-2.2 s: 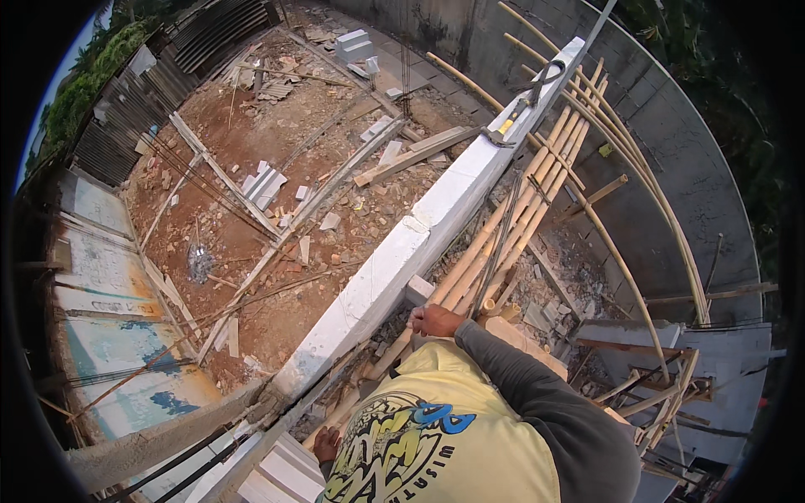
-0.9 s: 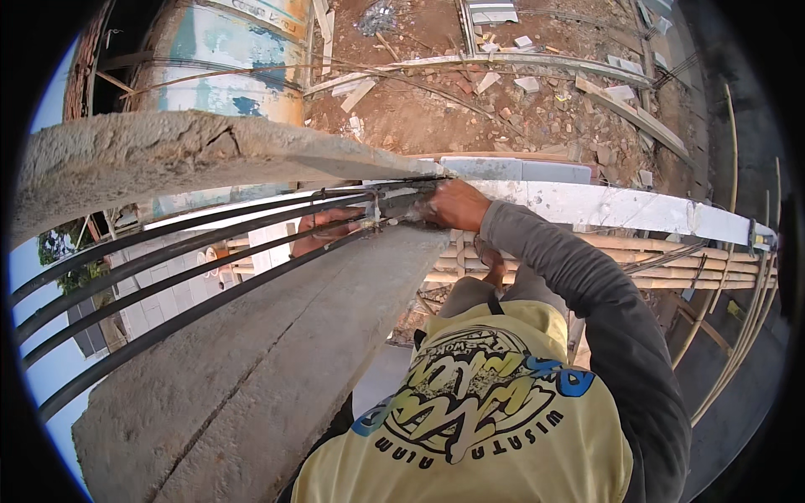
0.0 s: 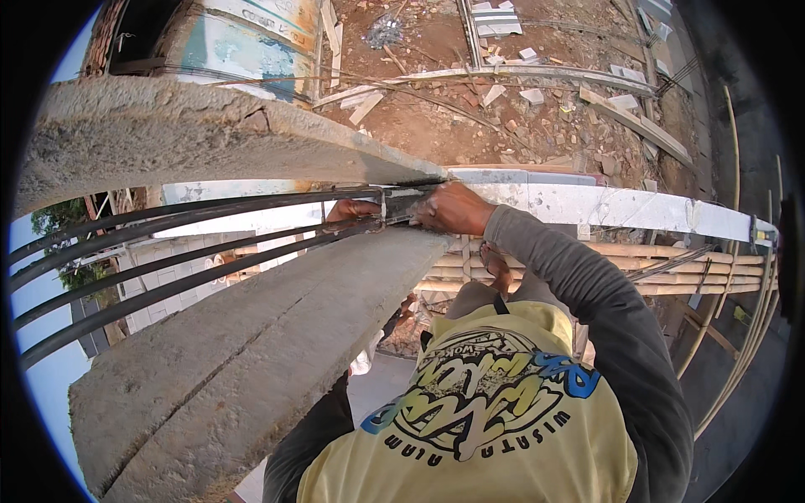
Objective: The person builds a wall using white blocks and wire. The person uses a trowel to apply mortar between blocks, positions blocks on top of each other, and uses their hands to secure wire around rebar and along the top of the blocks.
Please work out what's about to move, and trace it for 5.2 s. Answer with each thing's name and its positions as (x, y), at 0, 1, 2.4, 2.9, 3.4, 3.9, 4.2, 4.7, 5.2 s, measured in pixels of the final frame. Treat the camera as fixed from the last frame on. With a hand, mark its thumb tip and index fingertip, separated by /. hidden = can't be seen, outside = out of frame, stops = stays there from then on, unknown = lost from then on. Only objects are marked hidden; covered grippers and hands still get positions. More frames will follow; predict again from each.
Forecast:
right hand: (421, 218)/(428, 215) (578, 302)/(582, 288) (640, 374)/(636, 371) (666, 383)/(663, 380) (686, 383)/(683, 381) (632, 410)/(631, 408) (654, 392)/(652, 391) (695, 374)/(695, 371) (706, 374)/(705, 373)

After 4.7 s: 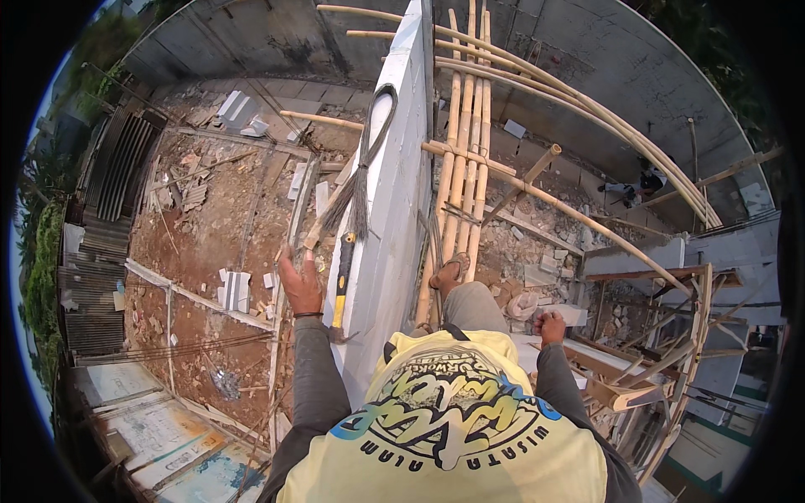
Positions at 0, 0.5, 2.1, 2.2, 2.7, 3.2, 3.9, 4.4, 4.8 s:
thin white string line: hidden hidden hidden hidden hidden (408, 72) (411, 68) (410, 68) (417, 58)
left hand: (310, 255)/(289, 247) (374, 185)/(344, 170) (381, 189)/(351, 178) (379, 191)/(351, 177) (373, 202)/(344, 186) (360, 207)/(340, 199) (357, 223)/(341, 216) (370, 202)/(342, 194) (376, 190)/(345, 185)
right hand: (545, 313)/(542, 313) (556, 281)/(553, 283) (535, 167)/(533, 169) (517, 144)/(515, 145) (437, 64)/(435, 67) (416, 49)/(419, 51) (418, 44)/(419, 47) stops

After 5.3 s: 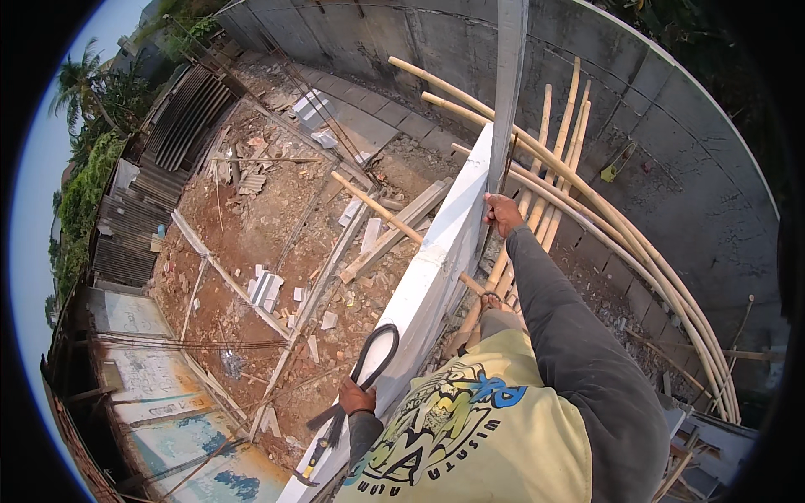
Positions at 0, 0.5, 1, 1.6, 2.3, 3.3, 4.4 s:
thin white string line: (487, 196) (498, 202) (482, 219) (470, 229) (465, 247) (476, 245) (482, 257)
left hand: (374, 390)/(348, 379) (341, 374)/(325, 363) (456, 228)/(449, 222) (476, 187)/(478, 192) (461, 257)/(461, 263) (443, 320)/(439, 322) (434, 333)/(430, 335)
right hand: (487, 195)/(486, 200) (504, 203)/(501, 205) (483, 229)/(477, 233) (477, 243)/(474, 249) (474, 239)/(471, 241) (508, 189)/(507, 193) (527, 197)/(529, 192)

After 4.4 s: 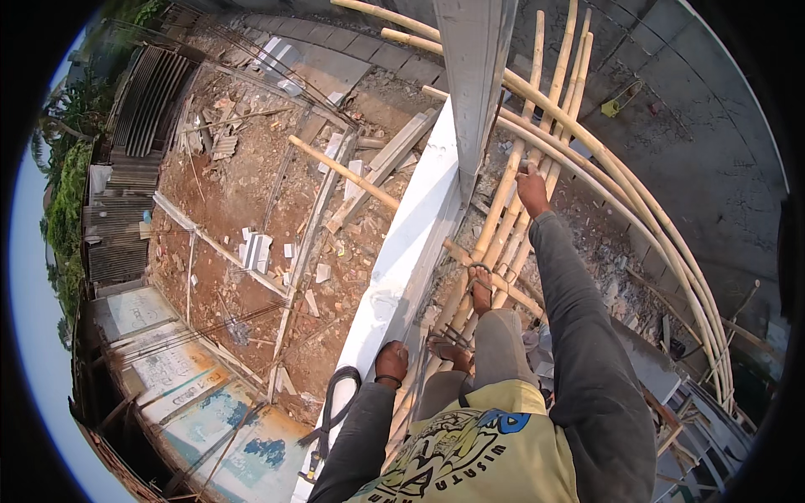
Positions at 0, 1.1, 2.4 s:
thin white string line: (459, 258) (404, 387) hidden
left hand: (406, 348)/(403, 348) (388, 430)/(385, 419) (337, 373)/(329, 362)
right hand: (519, 174)/(522, 164) (429, 335)/(428, 332) (526, 392)/(518, 391)

